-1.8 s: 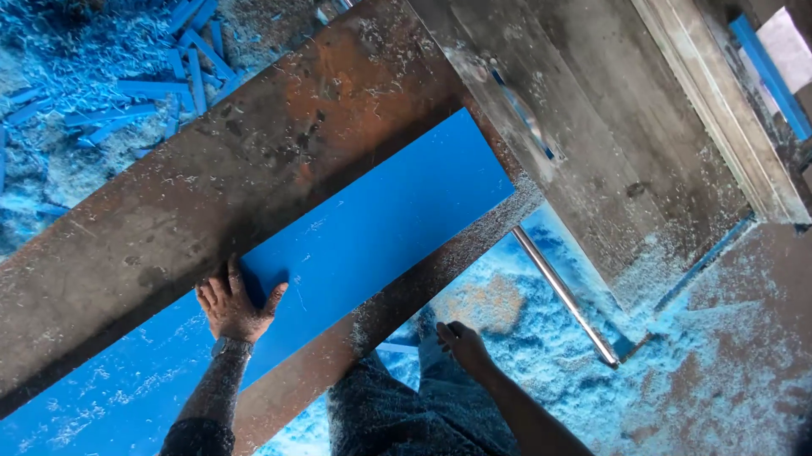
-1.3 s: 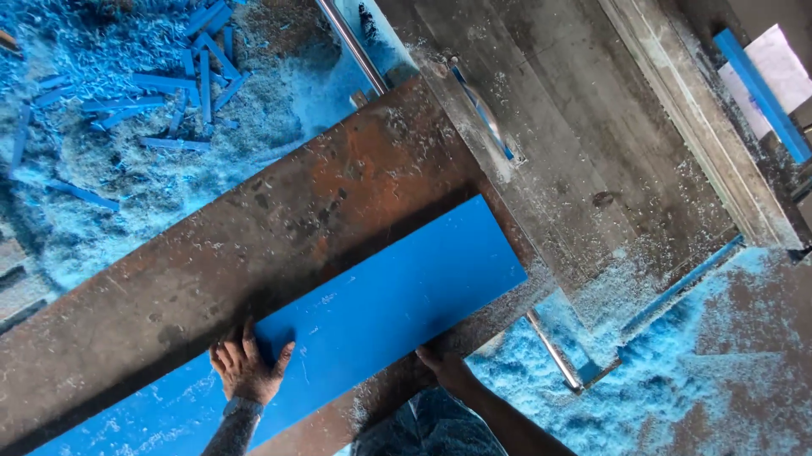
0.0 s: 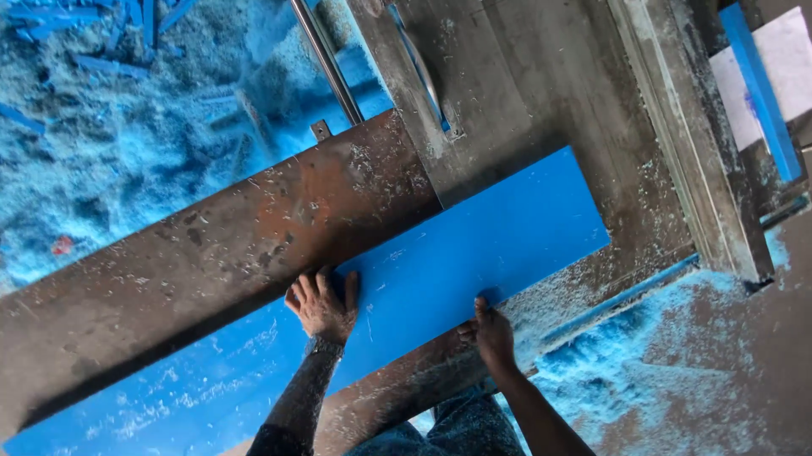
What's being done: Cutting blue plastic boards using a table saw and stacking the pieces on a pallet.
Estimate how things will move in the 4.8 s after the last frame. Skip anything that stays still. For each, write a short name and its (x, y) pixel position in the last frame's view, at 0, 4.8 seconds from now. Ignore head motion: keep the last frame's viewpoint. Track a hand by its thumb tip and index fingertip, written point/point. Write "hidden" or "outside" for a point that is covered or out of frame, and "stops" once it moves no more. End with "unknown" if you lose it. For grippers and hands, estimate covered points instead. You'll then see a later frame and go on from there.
long blue plastic board: (324, 327) (380, 254)
right hand: (480, 301)/(469, 321) (619, 174)/(624, 193)

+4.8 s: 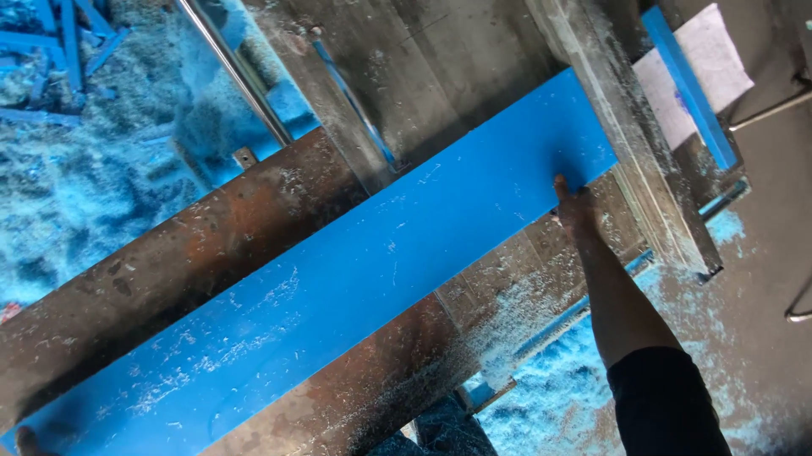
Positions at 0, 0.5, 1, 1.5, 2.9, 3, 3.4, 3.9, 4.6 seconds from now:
long blue plastic board: (336, 281) (338, 284) (347, 280) (354, 280) (349, 281) (347, 280) (351, 276) (348, 278) (345, 282)
rusty metal sliding saw table: (228, 323) (228, 323) (228, 323) (228, 323) (220, 361) (221, 357) (239, 331) (242, 325) (215, 350)
right hand: (557, 175)/(565, 192) (545, 194)/(570, 191) (504, 241)/(503, 167) (502, 235)/(505, 166) (510, 230)/(509, 169) stops

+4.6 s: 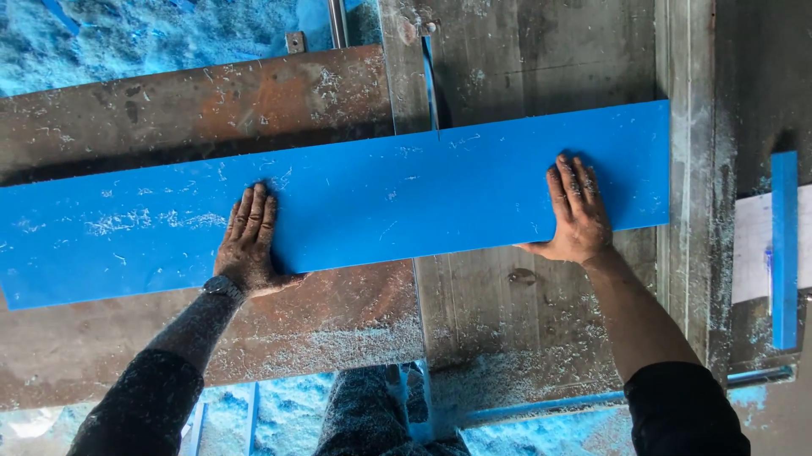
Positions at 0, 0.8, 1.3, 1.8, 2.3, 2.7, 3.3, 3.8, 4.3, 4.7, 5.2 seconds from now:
long blue plastic board: (330, 205) (339, 202) (339, 203) (342, 201) (343, 200) (231, 211) (195, 235) (189, 237) (312, 248) (432, 232) (420, 224)
short blue plastic slab: hidden hidden hidden hidden (553, 173) (568, 118) (90, 144) stops
rusty metal sliding saw table: (197, 225) (215, 211) (228, 205) (251, 195) (234, 194) (227, 181) (210, 233) (206, 244) (212, 235) stops
left hand: (306, 273)/(273, 196) (304, 268)/(273, 196) (301, 268)/(270, 193) (300, 268)/(269, 195) (300, 267)/(269, 194) (286, 269)/(251, 196) (283, 288)/(249, 219) (286, 292)/(253, 218) (392, 299)/(368, 227) (422, 262)/(406, 228) (241, 259)/(213, 264)
right hand: (516, 238)/(545, 171) (516, 237)/(544, 171) (513, 235)/(545, 169) (508, 233)/(546, 171) (509, 233)/(547, 171) (532, 187)/(560, 114) (596, 77)/(617, 57) (445, 279)/(463, 245) (493, 268)/(534, 249) (623, 254)/(644, 269) (611, 231)/(611, 237)

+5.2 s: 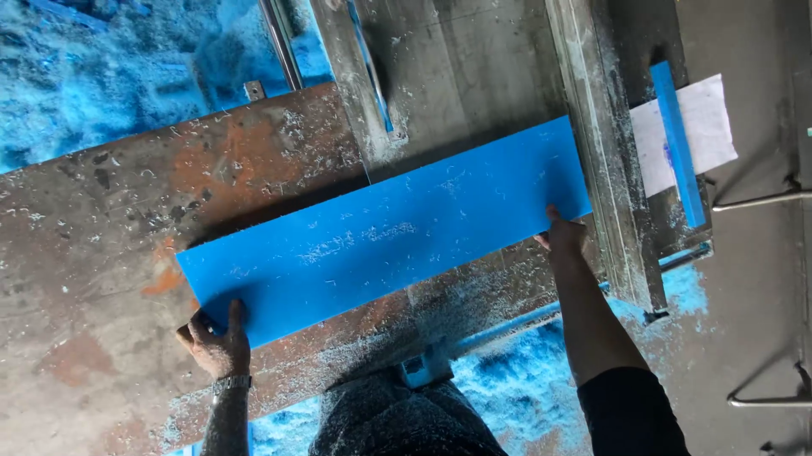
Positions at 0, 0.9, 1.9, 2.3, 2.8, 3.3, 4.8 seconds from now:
long blue plastic board: (393, 232) (404, 203) (401, 199) (404, 198) (405, 198) (398, 201) (408, 196)
rusty metal sliding saw table: (197, 279) (197, 279) (197, 279) (185, 285) (200, 274) (220, 263) (213, 273)
left hand: (234, 298)/(206, 309) (241, 266)/(205, 273) (311, 271)/(257, 228) (321, 265)/(322, 216) (339, 287)/(318, 219) (336, 286)/(317, 220) (344, 280)/(318, 219)
right hand: (552, 205)/(553, 210) (559, 184)/(566, 202) (492, 232)/(515, 176) (498, 223)/(509, 157) stops

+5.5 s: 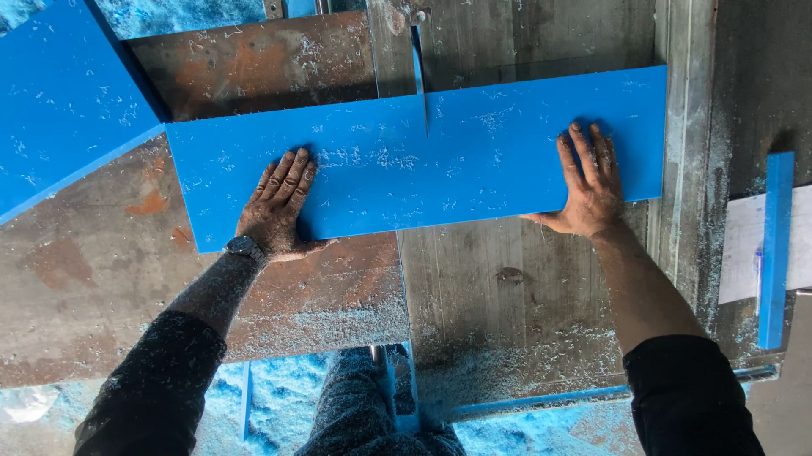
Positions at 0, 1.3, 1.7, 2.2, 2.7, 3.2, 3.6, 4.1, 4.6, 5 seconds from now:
long blue plastic board: (421, 158) (300, 171) (300, 173) (277, 214) (259, 255) (269, 248) (406, 222) (516, 176) (530, 166) (533, 163)
short blue plastic slab: hidden (543, 182) (538, 183) (531, 79) hidden hidden hidden hidden outside outside
rusty metal sliding saw table: (197, 196) (210, 195) (217, 202) (203, 206) (162, 214) (179, 217) (190, 216) stops
left hand: (327, 240)/(314, 162) (330, 239)/(312, 163) (332, 240)/(310, 164) (308, 279)/(284, 208) (293, 322)/(272, 269) (201, 286)/(171, 300) (329, 251)/(295, 240) (441, 212)/(396, 187) (458, 218)/(414, 185) (459, 217)/(413, 179)
right hand: (522, 207)/(555, 137) (521, 209)/(552, 140) (518, 205)/(555, 138) (589, 98)/(606, 72) (534, 266)/(551, 246) (371, 278)/(392, 253) (502, 257)/(510, 268) (591, 222)/(618, 225) (585, 222)/(631, 213) (564, 229)/(621, 209)

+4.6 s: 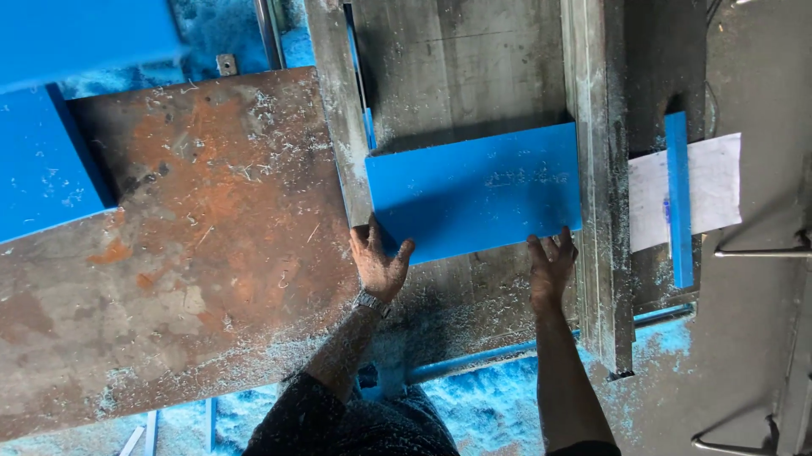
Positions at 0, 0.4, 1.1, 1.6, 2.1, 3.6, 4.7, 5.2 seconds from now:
long blue plastic board: (476, 193) (478, 190) (475, 187) (476, 189) (476, 180) (471, 139) (464, 91) (461, 71)
rusty metal sliding saw table: (171, 253) (171, 253) (149, 239) (159, 241) (152, 248) (156, 255) (162, 248) (167, 244)
left hand: (417, 242)/(376, 214) (418, 242)/(375, 209) (402, 268)/(368, 209) (350, 285)/(324, 211) (320, 269)/(280, 191) (321, 269)/(279, 190) (324, 270)/(279, 189) (327, 261)/(278, 190)
right hand: (525, 238)/(563, 227) (509, 245)/(553, 225) (448, 247)/(463, 184) (447, 247)/(463, 185) (444, 238)/(463, 176) (439, 204)/(456, 134) (432, 162)/(452, 85) (427, 144)/(451, 66)

